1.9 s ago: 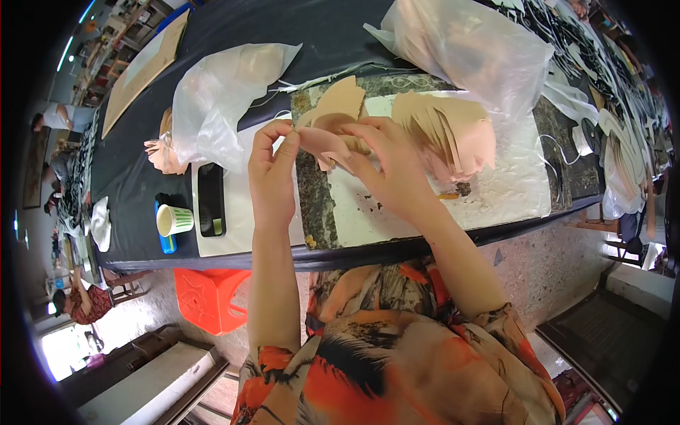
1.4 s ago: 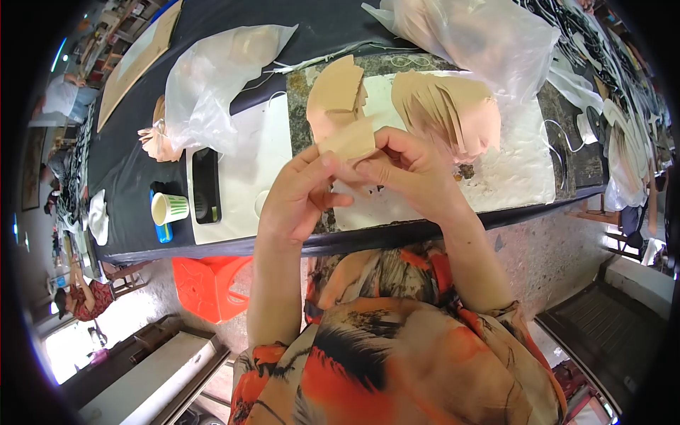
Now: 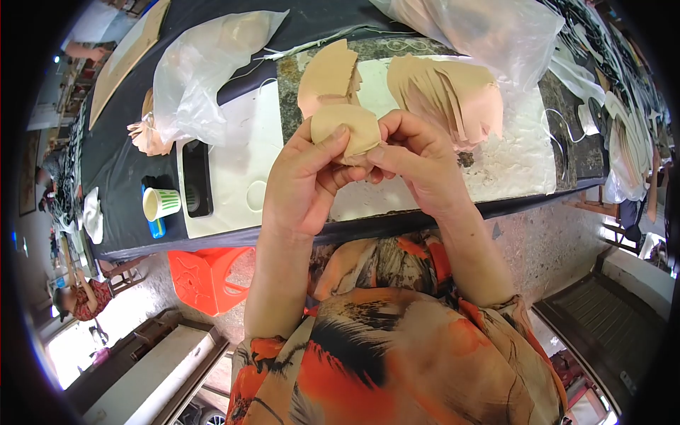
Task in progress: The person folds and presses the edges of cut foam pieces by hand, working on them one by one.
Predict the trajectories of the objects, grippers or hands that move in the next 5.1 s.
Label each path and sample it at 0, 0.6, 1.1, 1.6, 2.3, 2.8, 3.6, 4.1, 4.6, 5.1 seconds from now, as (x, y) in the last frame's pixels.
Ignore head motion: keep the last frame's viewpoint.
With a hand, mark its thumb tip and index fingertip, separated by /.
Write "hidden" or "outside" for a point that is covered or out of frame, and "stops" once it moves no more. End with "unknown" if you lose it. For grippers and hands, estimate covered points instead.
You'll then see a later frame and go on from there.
beige foam piece: (348, 129) (345, 132) (342, 134) (337, 137) (340, 135) (343, 133) (334, 130) (338, 130) stops
left hand: (338, 127)/(348, 117) (363, 154)/(352, 114) (353, 158)/(346, 119) (353, 168)/(345, 123) (348, 162)/(334, 117) (358, 172)/(339, 116) (352, 166)/(325, 117) (362, 168)/(338, 122) (361, 165)/(333, 116) (363, 167)/(331, 106)
right hand: (374, 148)/(378, 144) (383, 150)/(377, 153) (375, 151)/(372, 158) (381, 146)/(370, 161) (374, 156)/(369, 164) (384, 159)/(379, 165) (379, 157)/(372, 164) (376, 156)/(371, 162) (372, 160)/(366, 164) (394, 143)/(384, 160)

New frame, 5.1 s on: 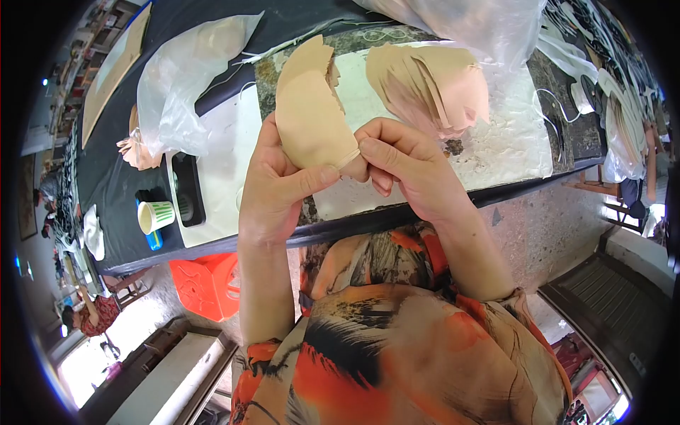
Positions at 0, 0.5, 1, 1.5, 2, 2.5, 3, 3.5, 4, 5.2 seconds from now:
beige foam piece: (316, 127) (366, 122) (454, 78) stops
beige foam piece: (305, 58) (305, 58) (305, 58) (305, 58) (299, 81) (295, 85) (276, 100) (279, 121) (304, 133) (283, 115)
left hand: (337, 166)/(303, 106) (383, 161)/(357, 90) (320, 87)/(306, 65) (307, 96)/(303, 92) (291, 101)/(286, 95) (284, 100)/(283, 95) (245, 98)/(245, 97) (265, 123)/(266, 118) (260, 117)/(274, 108) (291, 120)/(297, 104)
right hand: (367, 138)/(359, 157) (434, 158)/(429, 153) (521, 82)/(514, 68) (380, 133)/(371, 129) (324, 93)/(319, 93) (309, 92)/(311, 98) (319, 90)/(326, 92) (285, 119)/(297, 101) (329, 125)/(328, 116) (329, 144)/(337, 137)

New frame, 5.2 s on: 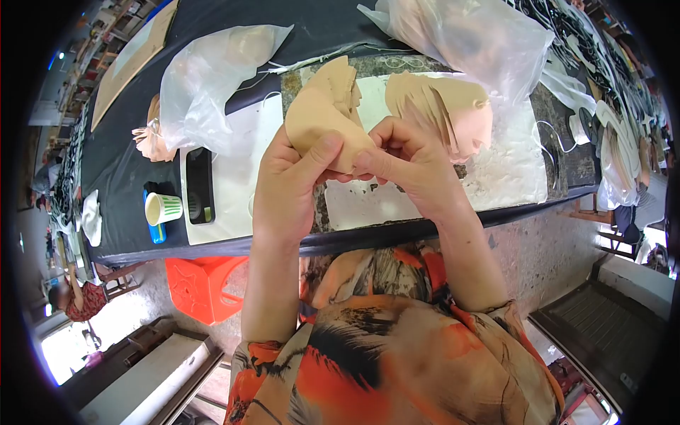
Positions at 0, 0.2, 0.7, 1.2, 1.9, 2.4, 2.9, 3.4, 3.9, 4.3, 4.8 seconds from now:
beige foam piece: (326, 125) (325, 125) (335, 134) (342, 139) (339, 135) (334, 135) (341, 136) (335, 140) (333, 138) (334, 143) (326, 134)
left hand: (331, 131)/(333, 119) (325, 133)/(329, 121) (332, 129)/(343, 125) (331, 130)/(350, 132) (330, 131)/(347, 125) (326, 130)/(343, 128) (333, 135)/(347, 129) (361, 175)/(348, 126) (350, 176)/(344, 128) (356, 179)/(347, 125) (351, 182)/(322, 122)
right hand: (361, 157)/(365, 152) (366, 164)/(371, 153) (377, 156)/(373, 153) (379, 158)/(375, 153) (383, 165)/(379, 159) (373, 167)/(365, 159) (378, 166)/(372, 160) (376, 167)/(370, 171) (367, 172)/(363, 169) (376, 161)/(370, 171) (375, 163)/(364, 169)

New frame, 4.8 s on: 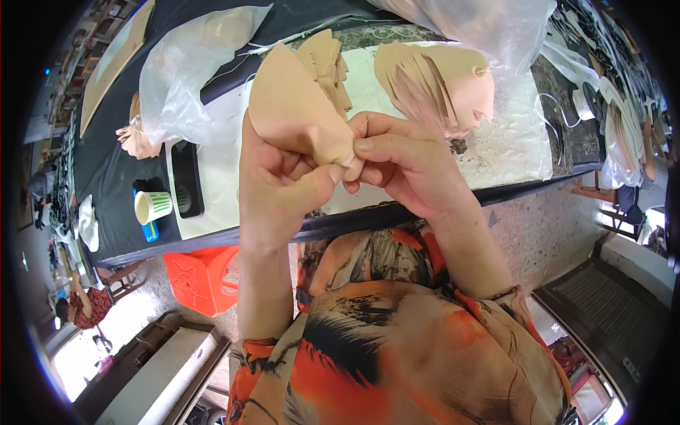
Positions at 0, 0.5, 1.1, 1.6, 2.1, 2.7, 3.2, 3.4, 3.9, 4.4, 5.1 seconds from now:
beige foam piece: (301, 110) (303, 115) (308, 113) (305, 114) (302, 113) (311, 113) (320, 113) (339, 112) (467, 81) (458, 77) (466, 79)
beige foam piece: (319, 54) (319, 54) (319, 54) (319, 54) (319, 54) (319, 54) (319, 54) (319, 54) (319, 54) (314, 74) (321, 94)
left hand: (334, 164)/(297, 98) (345, 160)/(301, 95) (343, 166)/(305, 98) (333, 166)/(300, 94) (333, 161)/(295, 93) (339, 165)/(303, 93) (350, 169)/(317, 92) (370, 165)/(340, 88) (370, 43)/(346, 15) (282, 94)/(280, 76) (298, 115)/(298, 100)
right hand: (360, 141)/(348, 147) (366, 137)/(353, 141) (368, 139)/(362, 159) (365, 132)/(355, 149) (360, 141)/(354, 146) (365, 145)/(360, 156) (379, 148)/(374, 153) (399, 148)/(398, 151) (508, 76)/(502, 75) (503, 61)/(495, 50) (336, 112)/(331, 115)

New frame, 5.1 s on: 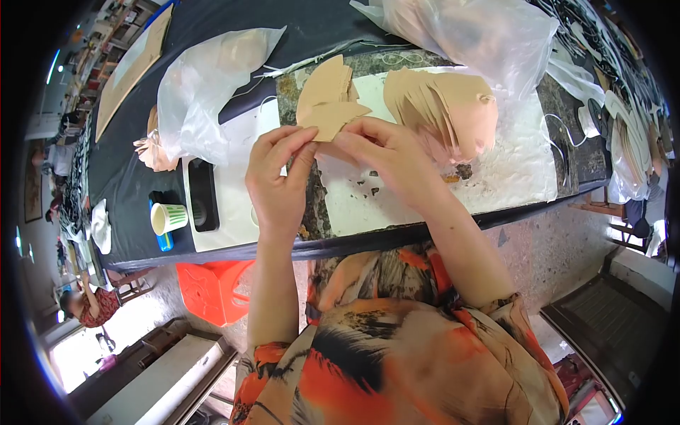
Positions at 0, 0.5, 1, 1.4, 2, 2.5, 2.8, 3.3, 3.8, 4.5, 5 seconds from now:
beige foam piece: (333, 124) (316, 154) (286, 157) (333, 161) (318, 153) (325, 153) (328, 152) (327, 151) (328, 154) (318, 157) (317, 157)
left hand: (310, 144)/(310, 131) (278, 161)/(278, 153) (250, 182)/(247, 171) (306, 171)/(306, 155) (310, 159)/(318, 144) (316, 155)/(327, 142) (317, 156)/(330, 142) (315, 154)/(327, 138) (313, 156)/(330, 141) (344, 188)/(324, 146) (336, 194)/(318, 143)
right hand: (346, 143)/(342, 145) (337, 129)/(332, 133) (354, 120)/(359, 104) (342, 164)/(339, 158) (353, 182)/(351, 173) (354, 168)/(352, 166) (357, 170)/(356, 166) (359, 169)/(358, 165) (356, 173)/(357, 165) (356, 186)/(363, 183) (354, 194)/(358, 187)

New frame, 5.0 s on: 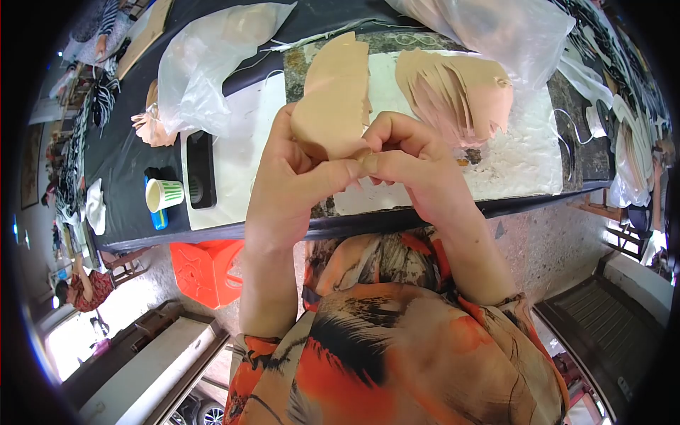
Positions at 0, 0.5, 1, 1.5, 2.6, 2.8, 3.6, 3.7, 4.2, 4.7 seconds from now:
beige foam piece: (329, 124) (324, 130) (301, 144) (299, 142) (297, 141) (302, 137) (301, 139) (302, 140) (287, 149) (296, 145)
left hand: (349, 164)/(331, 111) (338, 173)/(328, 102) (308, 194)/(302, 122) (306, 173)/(304, 127) (292, 154)/(311, 131) (292, 152)/(311, 129) (303, 154)/(310, 128) (297, 153)/(303, 126) (287, 168)/(292, 139) (293, 155)/(303, 129)
right hand: (370, 165)/(373, 158) (370, 161)/(375, 154) (350, 181)/(351, 170) (343, 180)/(346, 171) (333, 174)/(330, 165) (336, 169)/(330, 164) (349, 164)/(334, 158) (349, 163)/(334, 157) (332, 177)/(319, 161) (341, 171)/(329, 157)

